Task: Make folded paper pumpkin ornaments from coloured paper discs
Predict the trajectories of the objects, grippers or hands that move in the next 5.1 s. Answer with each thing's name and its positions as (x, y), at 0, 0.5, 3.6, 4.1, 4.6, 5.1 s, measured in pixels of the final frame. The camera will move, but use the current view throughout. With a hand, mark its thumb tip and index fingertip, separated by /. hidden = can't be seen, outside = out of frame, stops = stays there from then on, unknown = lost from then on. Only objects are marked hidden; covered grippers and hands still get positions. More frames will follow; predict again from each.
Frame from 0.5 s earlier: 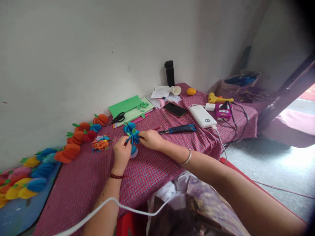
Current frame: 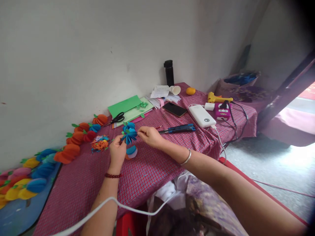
blue paper pumpkin with green stem: (129, 135) (131, 136) (59, 173) stops
stack of blue and lavender paper discs: (131, 151) (131, 151) (131, 151) (136, 149) (136, 145) (136, 148)
left hand: (127, 139)/(127, 137) (130, 139)/(130, 138) (102, 135)/(107, 141) (134, 153)/(133, 146) (137, 154)/(136, 148) (133, 154)/(130, 152)

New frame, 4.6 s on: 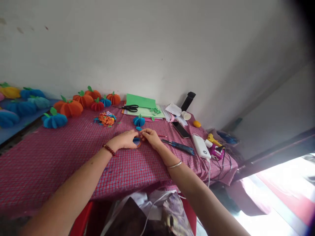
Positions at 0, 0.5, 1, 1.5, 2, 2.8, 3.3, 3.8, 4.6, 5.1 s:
stack of blue and lavender paper discs: (137, 138) (135, 141) (138, 133) (142, 132) (141, 131) (137, 137) (137, 140) (136, 139) (141, 131) (138, 135)
left hand: (138, 147)/(139, 141) (133, 144)/(131, 141) (139, 136)/(137, 130) (140, 132)/(138, 129) (140, 132)/(140, 127) (138, 136)/(137, 136) (138, 141)/(136, 139) (134, 141)/(131, 142) (142, 131)/(137, 134) (139, 138)/(135, 139)
right hand: (142, 133)/(140, 133) (138, 141)/(137, 138) (139, 137)/(140, 138) (138, 135)/(138, 133) (140, 133)/(142, 132) (139, 137)/(139, 138) (139, 140)/(139, 142) (139, 141)/(140, 143) (141, 133)/(145, 135) (139, 135)/(140, 136)

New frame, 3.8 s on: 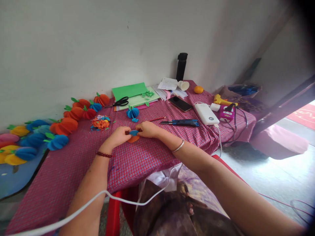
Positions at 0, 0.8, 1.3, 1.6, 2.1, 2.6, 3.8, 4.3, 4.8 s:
stack of blue and lavender paper discs: (133, 133) (133, 124) (133, 129) (133, 132) (133, 133) (133, 130) (134, 123) (133, 124) (132, 125)
left hand: (132, 136)/(129, 138) (133, 125)/(132, 128) (135, 132)/(131, 134) (134, 134)/(131, 135) (131, 136)/(129, 137) (132, 132)/(130, 133) (131, 126)/(134, 126) (129, 121)/(131, 124) (133, 124)/(131, 126)
right hand: (138, 134)/(140, 135) (135, 126)/(139, 126) (135, 128)/(136, 129) (135, 132)/(137, 132) (137, 131)/(138, 133) (137, 131)/(137, 131) (134, 119)/(136, 124) (133, 125)/(139, 126) (133, 124)/(136, 125)

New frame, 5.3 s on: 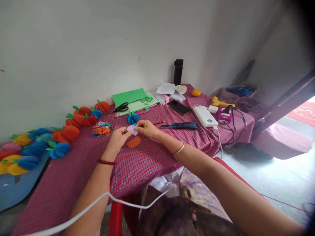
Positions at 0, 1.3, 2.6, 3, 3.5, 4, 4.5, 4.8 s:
stack of blue and lavender paper discs: (132, 130) (107, 131) (136, 142) (141, 154) (142, 157) (144, 156) (162, 167) (168, 173)
black-handled scissors: (119, 109) (115, 109) (169, 137) (180, 146) (181, 153) (172, 137) (169, 144) (169, 144)
left hand: (134, 132)/(132, 133) (110, 129)/(110, 130) (140, 141)/(140, 139) (148, 154)/(151, 150) (149, 158)/(152, 158) (152, 156)/(147, 156) (164, 169)/(165, 171) (169, 175)/(166, 180)
right hand: (134, 129)/(137, 130) (121, 111)/(119, 110) (171, 149)/(158, 133) (193, 153)/(175, 139) (192, 158)/(176, 146) (179, 147)/(169, 135) (178, 165)/(172, 160) (175, 178)/(176, 171)

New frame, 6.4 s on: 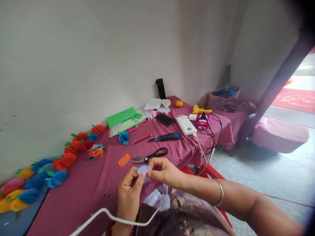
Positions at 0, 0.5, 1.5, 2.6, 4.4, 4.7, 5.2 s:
stack of blue and lavender paper discs: (144, 171) (144, 172) (131, 178) (139, 187) hidden (139, 181) (140, 181)
black-handled scissors: (150, 157) (150, 157) (161, 150) (156, 179) stops
left hand: (144, 173)/(145, 179) (144, 173)/(145, 174) (130, 172)/(130, 179) (143, 184)/(140, 192) (143, 182)/(139, 191) (144, 183)/(137, 193) (145, 184)/(139, 193)
right hand: (146, 176)/(150, 174) (145, 175)/(151, 176) (158, 162)/(154, 150) (166, 195)/(149, 173) (165, 186)/(150, 174) (165, 183)/(151, 173) (165, 182)/(152, 172)

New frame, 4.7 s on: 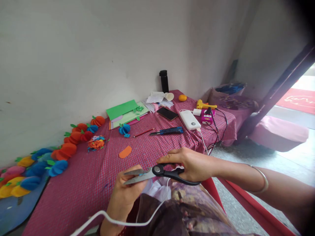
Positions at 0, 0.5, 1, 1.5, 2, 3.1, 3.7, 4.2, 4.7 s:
stack of blue and lavender paper discs: (143, 174) (144, 174) (144, 174) (143, 181) (134, 176) (136, 168) (133, 166) (120, 169) (116, 172)
black-handled scissors: (162, 172) (162, 172) (163, 172) (153, 154) (148, 146) (151, 146) (151, 146) (149, 147) (148, 144)
left hand: (149, 175)/(141, 185) (149, 177)/(143, 185) (149, 176)/(142, 183) (145, 176)/(140, 185) (136, 169)/(132, 177) (146, 170)/(143, 167) (138, 166)/(136, 166) (121, 163)/(121, 165) (117, 167)/(120, 167)
right hand: (170, 176)/(156, 166) (171, 176)/(157, 165) (170, 175)/(157, 165) (163, 158)/(152, 152) (154, 148)/(151, 146) (139, 167)/(141, 168) (137, 166)/(143, 167) (155, 146)/(150, 144) (157, 147)/(151, 141)

